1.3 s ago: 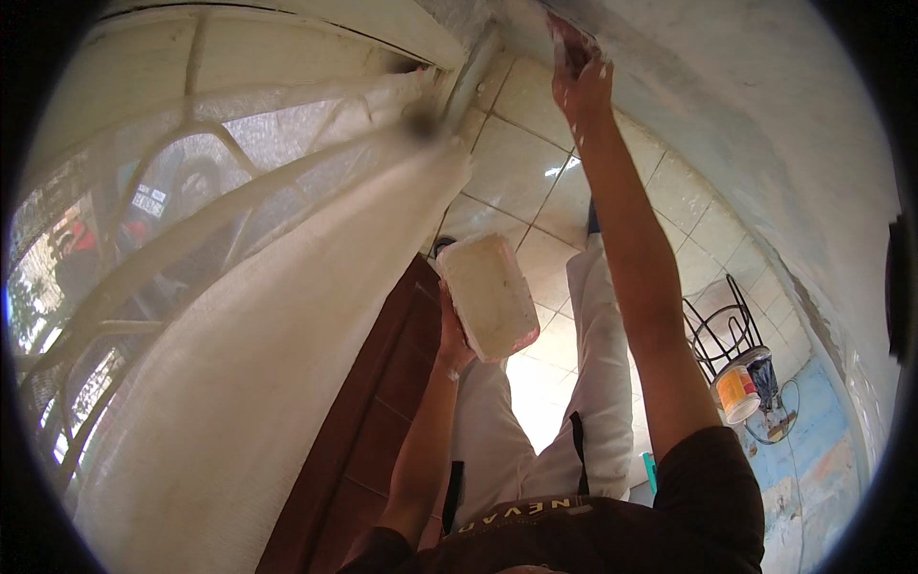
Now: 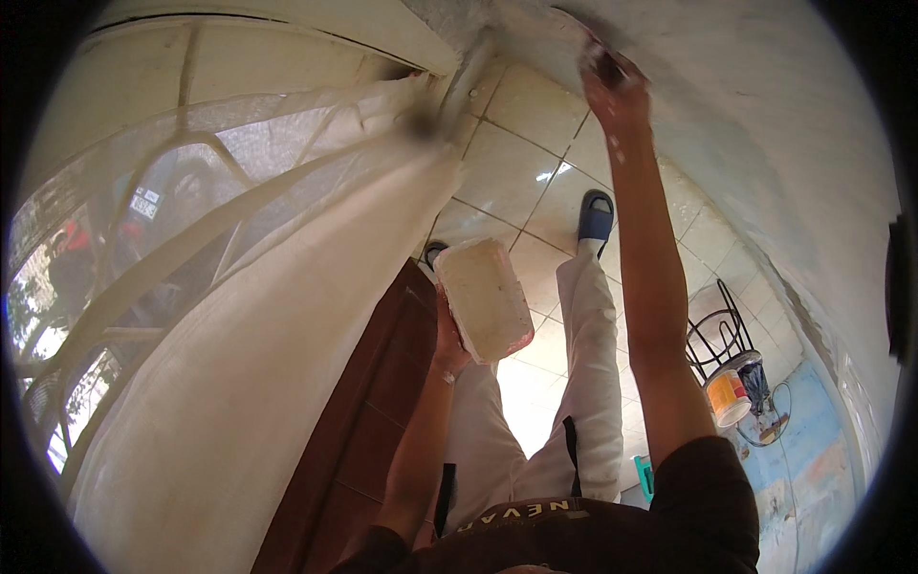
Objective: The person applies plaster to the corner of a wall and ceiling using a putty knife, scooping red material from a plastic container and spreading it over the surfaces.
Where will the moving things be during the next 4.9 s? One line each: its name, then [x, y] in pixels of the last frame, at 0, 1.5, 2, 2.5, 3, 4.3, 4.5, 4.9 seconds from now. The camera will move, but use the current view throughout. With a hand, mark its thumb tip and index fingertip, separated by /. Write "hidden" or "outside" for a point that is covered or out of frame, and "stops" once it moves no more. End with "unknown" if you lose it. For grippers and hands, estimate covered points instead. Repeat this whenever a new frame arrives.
rectangular plastic plaster container: [485, 300] [492, 287] [483, 302] [473, 306] [478, 307] outside [740, 560] [681, 554]
red putty knife: [600, 52] [563, 47] [601, 40] [517, 65] [552, 28] hidden hidden hidden
left hand: [439, 288]/[484, 273] [437, 281]/[469, 267] [438, 289]/[474, 278] [428, 298]/[459, 284] [429, 294]/[470, 280] outside/[781, 557] outside/[791, 523] outside/[726, 514]
right hand: [593, 60]/[589, 44] [547, 48]/[543, 40] [605, 72]/[594, 62] [508, 71]/[513, 59] [568, 32]/[554, 22] unknown

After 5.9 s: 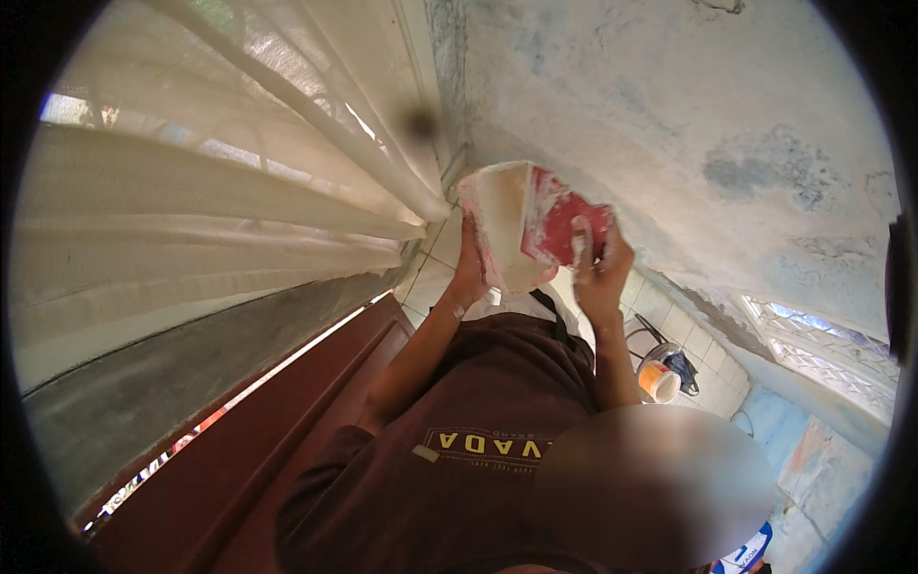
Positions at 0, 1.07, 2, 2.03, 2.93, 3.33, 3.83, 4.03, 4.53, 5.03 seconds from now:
rectangular plastic plaster container: [508, 227] [450, 235] [452, 224] [453, 224] [449, 224] [450, 224] [448, 222] [448, 220] [447, 215] [450, 214]
red putty knife: [564, 224] [474, 41] [478, 44] stops
left hand: [463, 210]/[506, 201] [406, 238]/[429, 220] [407, 223]/[431, 208] stops
right hand: [576, 226]/[580, 218] [476, 51]/[479, 47] [477, 53]/[479, 46] [477, 53]/[480, 46] [485, 50]/[485, 44] [485, 57]/[487, 49] stops

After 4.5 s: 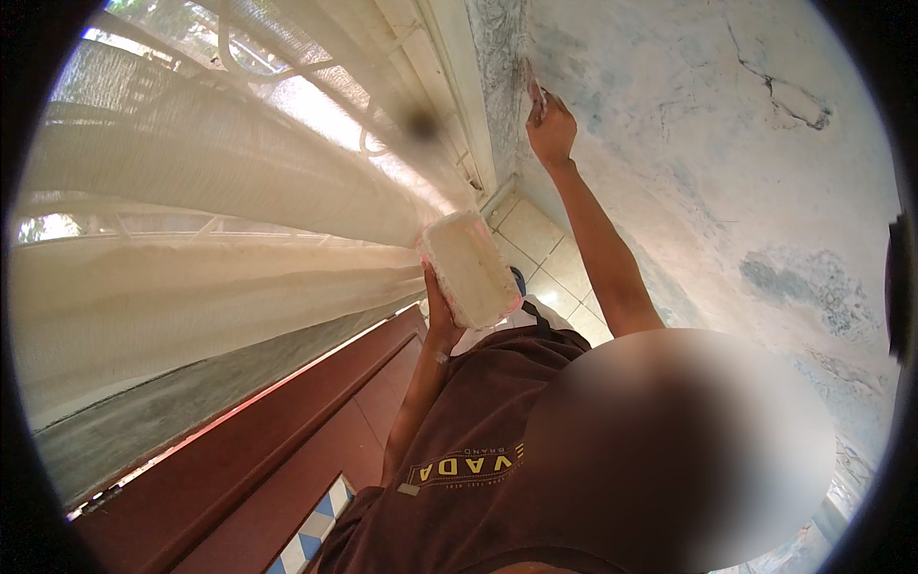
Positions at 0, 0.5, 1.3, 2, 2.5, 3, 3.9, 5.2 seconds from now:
rectangular plastic plaster container: [470, 270] [475, 268] [473, 269] hidden hidden [482, 259] [474, 264] [479, 251]
red putty knife: [534, 90] [532, 92] [532, 92] [528, 95] [557, 115] [553, 101] [510, 112] [528, 74]
right hand: [539, 102]/[540, 89] [536, 105]/[537, 93] [535, 106]/[539, 96] [534, 106]/[535, 96] [555, 125]/[557, 121] [554, 112]/[556, 108] [516, 121]/[517, 113] [524, 85]/[528, 77]

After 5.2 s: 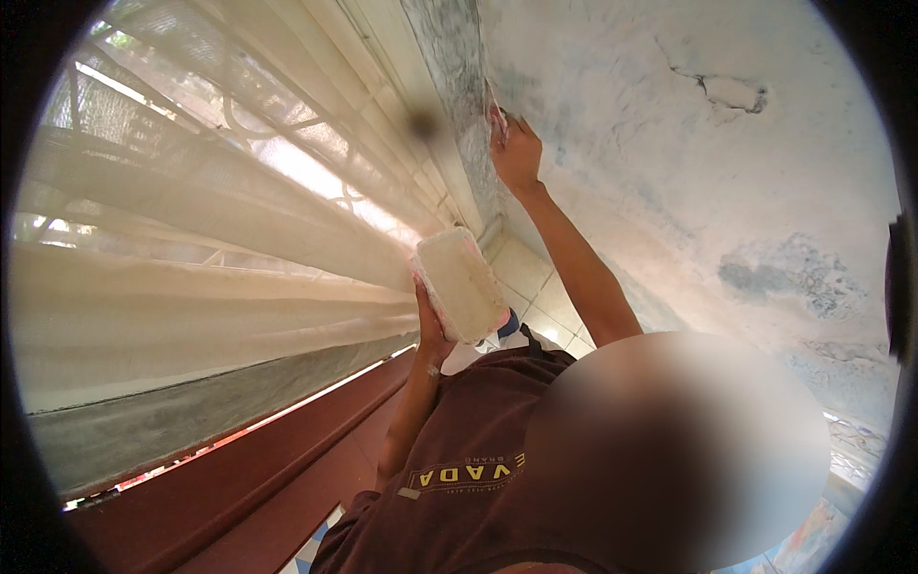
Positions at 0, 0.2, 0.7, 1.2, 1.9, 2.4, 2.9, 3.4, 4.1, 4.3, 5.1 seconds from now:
rectangular plastic plaster container: [462, 286] [462, 284] [464, 280] [459, 278] [455, 284] [474, 278] [503, 266] [492, 266] [486, 264] [485, 264] [481, 252]
red putty knife: [496, 116] [468, 136] [479, 79] [501, 29] [500, 17] [493, 270] [509, 274] [577, 243] [522, 84] [502, 43] [487, 18]
left hand: [418, 280]/[452, 262] [418, 279]/[451, 262] [419, 275]/[456, 255] [414, 275]/[448, 252] [408, 281]/[441, 253] [429, 267]/[470, 250] [455, 251]/[502, 240] [444, 255]/[492, 240] unknown
right hand: [493, 127]/[497, 120] [470, 146]/[473, 140] [474, 93]/[481, 85] [507, 36]/[518, 35] [504, 27]/[514, 36] [506, 260]/[505, 251] [517, 265]/[521, 256] [583, 235]/[560, 239] [535, 101]/[542, 103] [510, 61]/[521, 71] [493, 37]/[499, 42]

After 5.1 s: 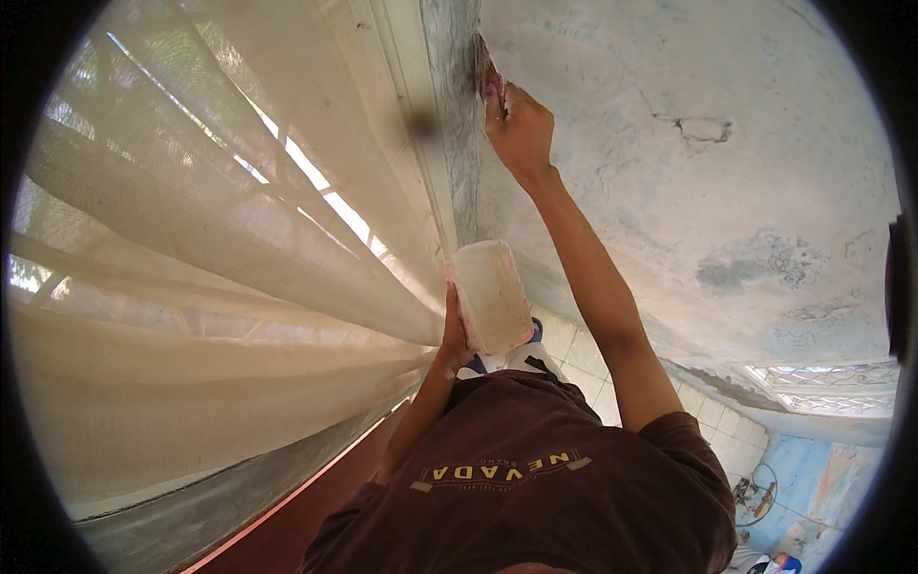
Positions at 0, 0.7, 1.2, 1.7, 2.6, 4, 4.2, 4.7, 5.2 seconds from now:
red putty knife: [491, 77] [496, 77] [504, 76] [497, 78] [498, 78] [485, 81] [498, 86] [536, 93] [524, 74]
right hand: [497, 96]/[502, 101] [502, 98]/[505, 97] [507, 92]/[510, 95] [508, 94]/[513, 95] [508, 90]/[510, 86] [488, 93]/[491, 85] [504, 99]/[508, 98] [541, 102]/[549, 107] [534, 85]/[539, 85]

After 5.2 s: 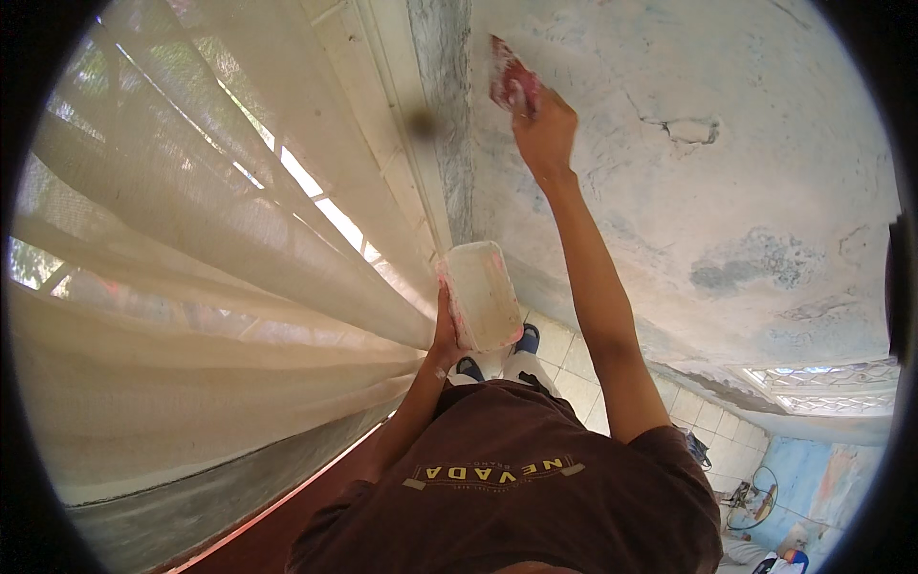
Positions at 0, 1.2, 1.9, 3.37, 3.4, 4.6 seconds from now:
red putty knife: [512, 80] [481, 82] [445, 175] [469, 121] [458, 132] [454, 129]
right hand: [522, 91]/[527, 91] [482, 98]/[485, 88] [449, 172]/[448, 158] [465, 136]/[469, 125] [460, 145]/[463, 133] [460, 131]/[460, 115]

